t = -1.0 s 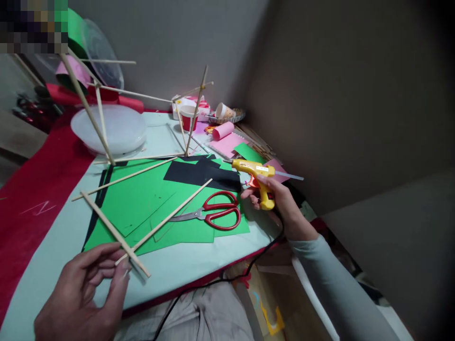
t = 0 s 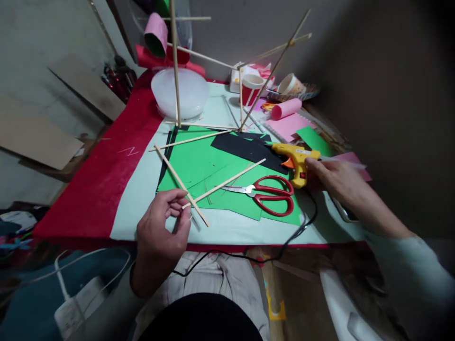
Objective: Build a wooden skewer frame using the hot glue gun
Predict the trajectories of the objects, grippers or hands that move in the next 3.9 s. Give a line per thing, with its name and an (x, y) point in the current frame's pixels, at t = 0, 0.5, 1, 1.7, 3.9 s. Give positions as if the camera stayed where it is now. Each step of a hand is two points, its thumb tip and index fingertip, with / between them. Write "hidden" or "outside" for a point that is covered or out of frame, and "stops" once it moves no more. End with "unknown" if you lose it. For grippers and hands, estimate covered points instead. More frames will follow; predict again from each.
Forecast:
red-handled scissors: (256, 192) (256, 192) (256, 192) (256, 192) (290, 129)
U-shaped frame of three wooden skewers: (180, 184) (178, 182) (175, 177) (172, 172) (169, 175)
left hand: (186, 207)/(186, 194) (185, 208)/(186, 195) (184, 208)/(184, 196) (180, 208)/(185, 200) (176, 206)/(168, 193)
right hand: (303, 167)/(316, 183) (200, 233)/(211, 238) (200, 213)/(205, 229) (196, 209)/(199, 224) (297, 133)/(299, 126)

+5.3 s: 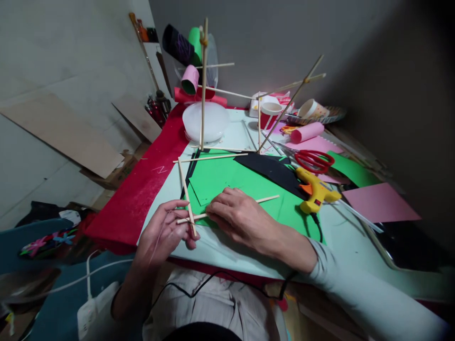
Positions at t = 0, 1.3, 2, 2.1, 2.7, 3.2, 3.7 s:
U-shaped frame of three wooden skewers: (186, 197) (171, 195) (188, 187) (183, 191) (222, 176) (219, 167) (219, 161)
left hand: (190, 220)/(187, 206) (173, 220)/(170, 205) (188, 214)/(190, 196) (181, 219)/(184, 200) (204, 196)/(207, 180) (193, 170)/(192, 162) (197, 158)/(201, 150)
right hand: (214, 218)/(210, 221) (234, 163)/(234, 159) (270, 169)/(269, 172) (266, 172)/(265, 176) (313, 211)/(311, 219) (285, 226)/(274, 211) (252, 233)/(254, 240)

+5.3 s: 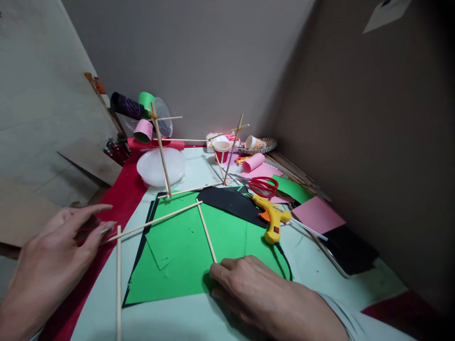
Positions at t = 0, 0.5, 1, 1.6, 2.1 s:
U-shaped frame of three wooden skewers: (156, 221) (173, 216) (170, 217) (166, 217) (140, 215)
right hand: (223, 296)/(222, 298) (226, 287)/(230, 301) (224, 269)/(228, 275) (155, 218)/(157, 222) (152, 210)/(158, 211)

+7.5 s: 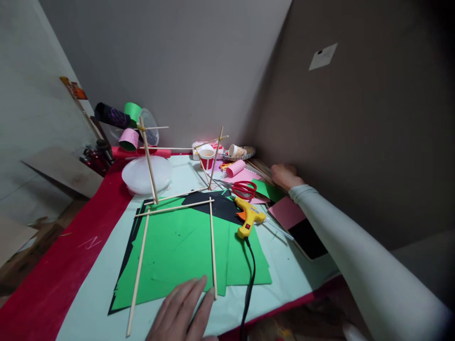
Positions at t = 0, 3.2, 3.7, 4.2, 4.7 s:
single wooden skewer: hidden hidden (270, 165) (238, 198) (174, 262)
right hand: (267, 178)/(271, 172) (274, 188)/(277, 181) (272, 176)/(276, 169) unknown

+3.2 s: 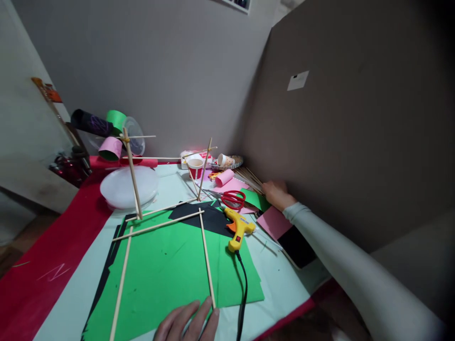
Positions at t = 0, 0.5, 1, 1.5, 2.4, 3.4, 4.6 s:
single wooden skewer: hidden (258, 174) (228, 208) (159, 287) (179, 290) (177, 296) (171, 294)
right hand: (262, 197)/(265, 190) (260, 185)/(263, 178) unknown

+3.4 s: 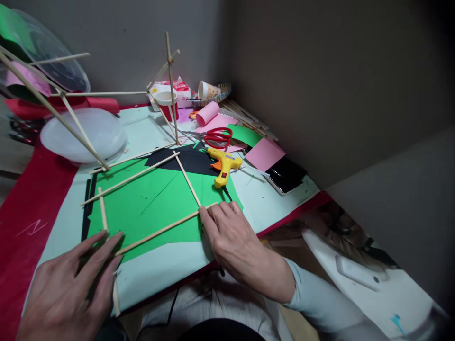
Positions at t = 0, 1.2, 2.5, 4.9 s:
yellow hot glue gun: (225, 164) (225, 164) (260, 155) hidden
single wooden skewer: (162, 230) (154, 230) (147, 245) (154, 254)
left hand: (115, 259)/(120, 237) (189, 217)/(200, 208) (201, 225)/(207, 213) (198, 243)/(216, 222)
right hand: (211, 226)/(203, 219) (225, 193)/(223, 174) (253, 206)/(257, 192) unknown

